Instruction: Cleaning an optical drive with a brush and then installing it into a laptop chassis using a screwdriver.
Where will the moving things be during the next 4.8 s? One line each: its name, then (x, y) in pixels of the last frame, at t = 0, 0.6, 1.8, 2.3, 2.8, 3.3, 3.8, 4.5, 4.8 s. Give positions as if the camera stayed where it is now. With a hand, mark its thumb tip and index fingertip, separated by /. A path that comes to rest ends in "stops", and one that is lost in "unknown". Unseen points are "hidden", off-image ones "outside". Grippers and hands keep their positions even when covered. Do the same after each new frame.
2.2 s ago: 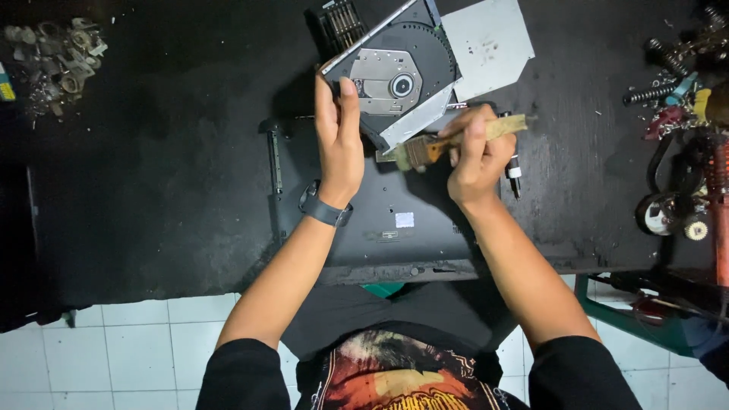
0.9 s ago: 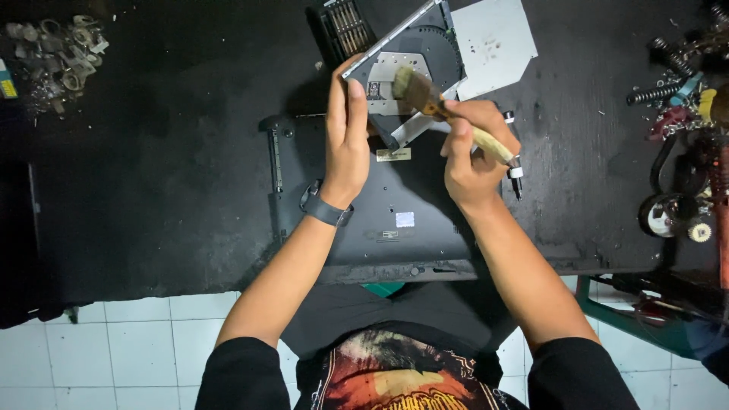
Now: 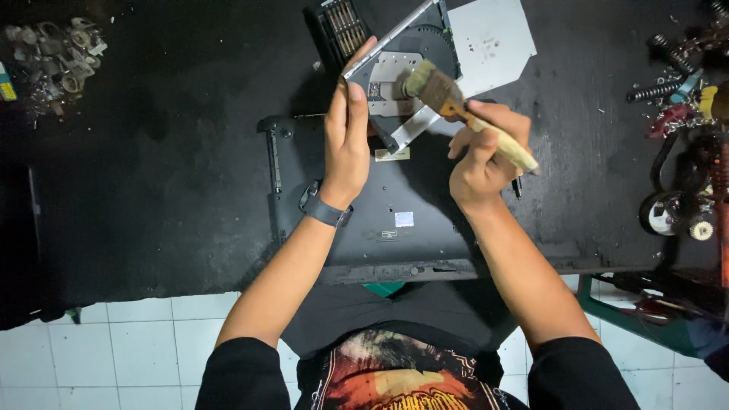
slim optical drive: (401, 73) (404, 76) (419, 82) (411, 78) (419, 81) (404, 79) stops
wooden-handled paintbrush: (467, 116) (452, 115) (460, 125) (460, 126) (459, 126) (538, 71) (509, 89) stops
left hand: (354, 86)/(366, 41) (352, 92)/(364, 59) (384, 105)/(397, 61) (374, 101)/(385, 55) (379, 101)/(393, 64) (359, 81)/(365, 53) (394, 98)/(357, 63) (386, 93)/(371, 57) (393, 98)/(361, 62)
right hand: (496, 133)/(475, 104) (469, 121)/(451, 105) (476, 134)/(457, 116) (473, 125)/(462, 118) (475, 133)/(458, 114) (530, 103)/(541, 64) (495, 102)/(486, 82) stops

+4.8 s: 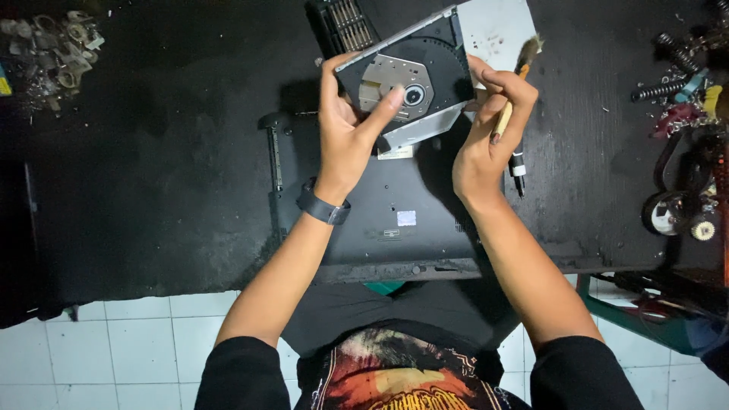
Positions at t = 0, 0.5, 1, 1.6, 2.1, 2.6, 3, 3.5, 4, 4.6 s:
slim optical drive: (407, 80) (406, 82) (411, 83) (410, 85) (415, 91) (428, 94) (441, 97) (439, 81) (447, 74) (454, 67)
wooden-handled paintbrush: (515, 88) (513, 89) (511, 89) (506, 88) (506, 87) (544, 98) (535, 109) (540, 113) stops
left hand: (398, 96)/(366, 59) (401, 98)/(366, 69) (391, 88)/(376, 66) (405, 98)/(368, 73) (405, 102)/(384, 70) (410, 110)/(412, 92) (415, 120)/(427, 108) (389, 93)/(373, 61) (404, 105)/(362, 45) (388, 94)/(389, 97)
right hand: (501, 104)/(489, 80) (500, 101)/(488, 77) (497, 98)/(489, 75) (491, 97)/(477, 77) (489, 94)/(477, 75) (519, 103)/(518, 104) (522, 106)/(514, 106) (495, 101)/(522, 118) (509, 97)/(533, 115) (502, 89)/(530, 110)

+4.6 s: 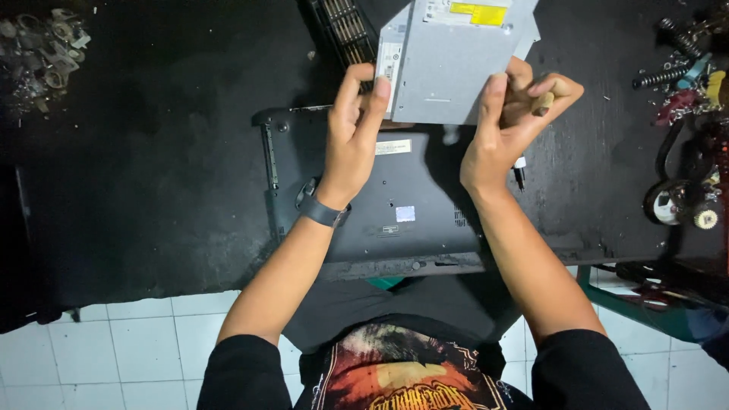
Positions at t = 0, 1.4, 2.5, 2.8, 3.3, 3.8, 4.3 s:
slim optical drive: (450, 57) (456, 61) (474, 61) (467, 64) (466, 64) (438, 79) (437, 78)
left hand: (382, 87)/(384, 90) (386, 89)/(390, 118) (415, 114)/(427, 81) (405, 103)/(419, 105) (401, 95)/(414, 110) (374, 83)/(388, 104) (374, 82)/(390, 102)
right hand: (500, 79)/(529, 101) (514, 76)/(530, 100) (525, 76)/(535, 97) (520, 77)/(532, 99) (519, 78)/(530, 99) (496, 91)/(514, 109) (496, 89)/(512, 107)

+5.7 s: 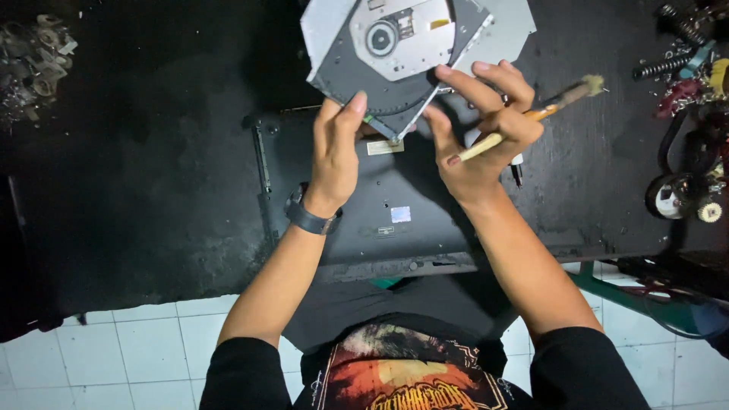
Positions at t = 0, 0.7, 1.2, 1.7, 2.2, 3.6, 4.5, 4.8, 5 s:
slim optical drive: (393, 48) (389, 53) (400, 61) (400, 68) (396, 72) (403, 78) (390, 81) (403, 87) (423, 96)
wooden-handled paintbrush: (530, 118) (537, 158) (607, 89) (525, 104) (514, 73) stops
black and white screwdriver: (516, 169) (516, 169) (516, 169) (516, 169) (522, 121) (511, 46) (514, 54) (496, 99) (456, 98)
left hand: (358, 101)/(369, 71) (363, 107)/(363, 78) (351, 101)/(364, 76) (350, 103)/(360, 79) (355, 101)/(374, 88) (324, 109)/(350, 106) (362, 103)/(376, 95) (395, 104)/(396, 88) (411, 115)/(375, 133)
right hand: (429, 112)/(482, 128) (482, 148)/(542, 140) (557, 120)/(568, 100) (495, 139)/(537, 136) (536, 114)/(543, 125) (506, 48)/(598, 29) (514, 47)/(614, 37) (528, 89)/(619, 126) (489, 102)/(575, 127)

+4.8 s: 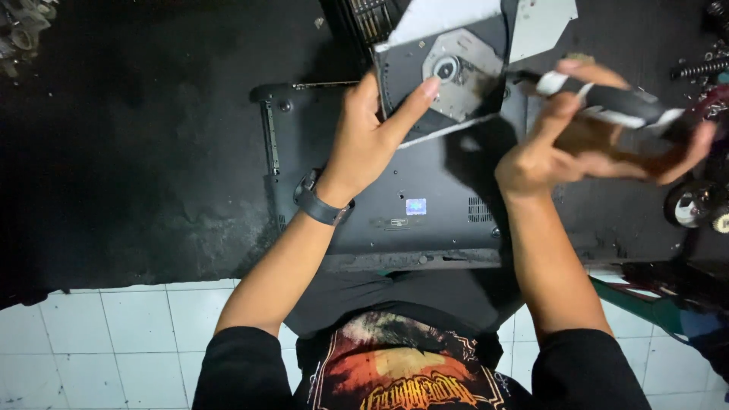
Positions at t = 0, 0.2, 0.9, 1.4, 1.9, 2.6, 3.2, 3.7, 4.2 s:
slim optical drive: (444, 71) (465, 83) (466, 89) (466, 90) (456, 127) (454, 160) stops
black and white screwdriver: (598, 100) (571, 104) (572, 96) (567, 97) (626, 93) (532, 58) (554, 63) (597, 18) hidden
left hand: (431, 89)/(431, 70) (447, 103)/(402, 120) (450, 108)/(444, 100) (448, 109)/(445, 100) (446, 129)/(416, 74) (453, 104)/(445, 106) (441, 95)/(449, 92) (449, 105)/(454, 68) (442, 98)/(449, 70)
right hand: (580, 84)/(692, 136) (541, 96)/(650, 135) (538, 87)/(645, 117) (533, 88)/(638, 117) (590, 75)/(715, 131) (496, 71)/(591, 32) (518, 79)/(492, 74) (514, 41)/(521, 48) (497, 3)/(503, 3)

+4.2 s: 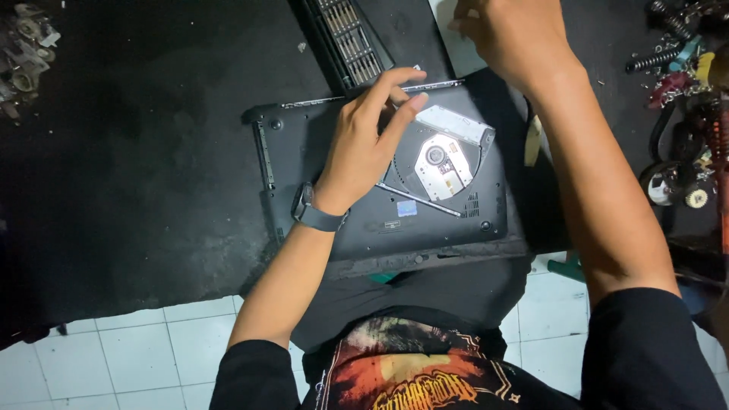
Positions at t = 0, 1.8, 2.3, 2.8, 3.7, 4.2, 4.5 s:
black and white screwdriver: hidden hidden (545, 46) (468, 57) (506, 71) (532, 58) (546, 56)
small metal screwdriver bit: hidden hidden hidden (428, 87) (432, 100) (432, 86) (448, 74)
left hand: (419, 104)/(422, 79) (275, 72)/(288, 63) (357, 69)/(366, 72) (424, 103)/(425, 86) (426, 102)/(433, 97) (443, 153)/(431, 96) (439, 181)/(436, 118)

